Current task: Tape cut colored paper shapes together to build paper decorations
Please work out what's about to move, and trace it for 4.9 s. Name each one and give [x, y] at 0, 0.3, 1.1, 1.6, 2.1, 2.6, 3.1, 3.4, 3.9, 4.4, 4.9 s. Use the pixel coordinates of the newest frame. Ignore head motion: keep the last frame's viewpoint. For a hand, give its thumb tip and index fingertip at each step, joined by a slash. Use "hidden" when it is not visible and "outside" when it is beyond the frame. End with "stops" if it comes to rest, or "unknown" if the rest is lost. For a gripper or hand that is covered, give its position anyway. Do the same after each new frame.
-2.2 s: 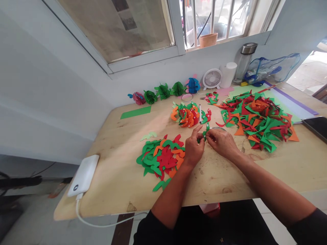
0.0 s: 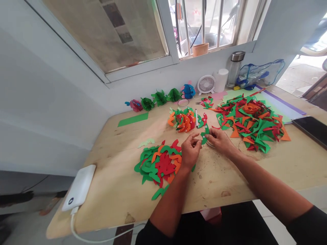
green cut paper shape: [204, 137] [201, 137] [201, 136] [201, 136] [201, 136] [201, 136] [201, 136] [200, 136] [197, 135] [199, 135] [201, 135]
left hand: [201, 141]/[200, 134] [200, 138]/[200, 136] [200, 139]/[199, 135] [200, 139]/[199, 135] [200, 140]/[199, 135] [201, 139]/[199, 135] [200, 139]/[199, 134] [200, 138]/[198, 134] [197, 136]/[194, 132] [198, 137]/[197, 137] [201, 140]/[197, 132]
right hand: [205, 135]/[213, 139] [212, 128]/[210, 132] [211, 134]/[210, 134] [211, 134]/[210, 134] [211, 134]/[210, 134] [211, 134]/[211, 135] [211, 133]/[211, 135] [211, 133]/[211, 135] [205, 135]/[208, 135] [199, 141]/[204, 142] [200, 140]/[204, 141]

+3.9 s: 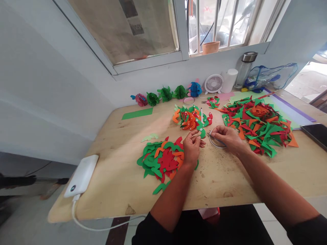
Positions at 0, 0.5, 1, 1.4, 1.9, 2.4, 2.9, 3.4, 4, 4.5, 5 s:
right hand: [211, 134]/[213, 135] [205, 140]/[209, 142] [206, 139]/[209, 141] [206, 139]/[209, 141] [207, 139]/[208, 141] [207, 138]/[208, 140] [207, 137]/[208, 140] [207, 137]/[208, 140] [207, 137]/[208, 139] [209, 135]/[208, 139] [213, 129]/[212, 137]

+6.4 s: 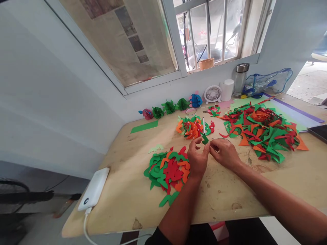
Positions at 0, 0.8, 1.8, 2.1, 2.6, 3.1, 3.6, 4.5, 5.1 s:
green cut paper shape: [205, 139] [201, 142] [210, 150] [208, 151] [211, 152] [213, 153] [217, 152] [220, 150] [212, 151]
left hand: [208, 144]/[203, 139] [208, 144]/[205, 143] [212, 147]/[211, 144] [211, 146]/[209, 147] [213, 148]/[210, 149] [215, 150]/[211, 151] [215, 153]/[217, 153] [218, 155]/[222, 152] [213, 148]/[211, 149]
right hand: [210, 148]/[213, 152] [208, 149]/[211, 154] [211, 143]/[214, 149] [220, 134]/[220, 139] [218, 139]/[216, 138] [217, 141]/[215, 139] [216, 140]/[217, 141] [221, 135]/[220, 137] [212, 140]/[213, 138]

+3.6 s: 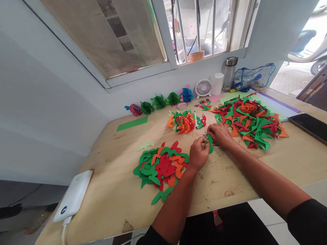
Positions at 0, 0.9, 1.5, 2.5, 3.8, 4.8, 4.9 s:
green cut paper shape: [210, 144] [213, 142] [204, 143] [201, 143] [197, 139] [200, 139] [200, 139]
left hand: [208, 145]/[209, 145] [211, 147]/[214, 143] [205, 140]/[203, 141] [203, 137]/[202, 136] stops
right hand: [209, 133]/[209, 133] [212, 127]/[212, 129] [204, 132]/[206, 130] [202, 137]/[203, 131] [200, 138]/[203, 138] stops

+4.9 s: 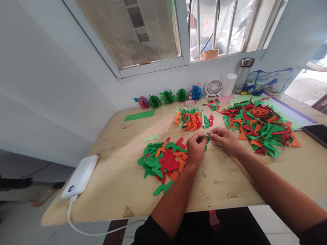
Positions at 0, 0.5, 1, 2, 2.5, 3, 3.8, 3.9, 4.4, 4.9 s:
green cut paper shape: [207, 138] [207, 141] [207, 143] [207, 144] [207, 145] stops

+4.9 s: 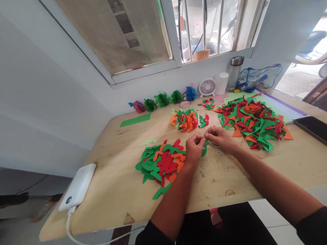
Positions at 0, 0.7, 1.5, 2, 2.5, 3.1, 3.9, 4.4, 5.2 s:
green cut paper shape: [205, 146] [202, 140] [215, 141] [206, 139] [202, 139] [204, 141] [207, 134] [203, 133] [202, 134]
left hand: [208, 138]/[205, 141] [204, 136]/[203, 138] [212, 145]/[214, 146] [205, 138]/[206, 140] [202, 133]/[200, 135] [203, 134]/[201, 133] [208, 139]/[204, 129] [206, 139]/[201, 130] [205, 137]/[200, 132]
right hand: [204, 135]/[207, 138] [214, 130]/[213, 132] [214, 133]/[213, 134] [213, 128]/[215, 130] [206, 135]/[207, 136] [208, 134]/[208, 135] [209, 130]/[210, 131] [209, 130]/[209, 131] [205, 137]/[207, 138]

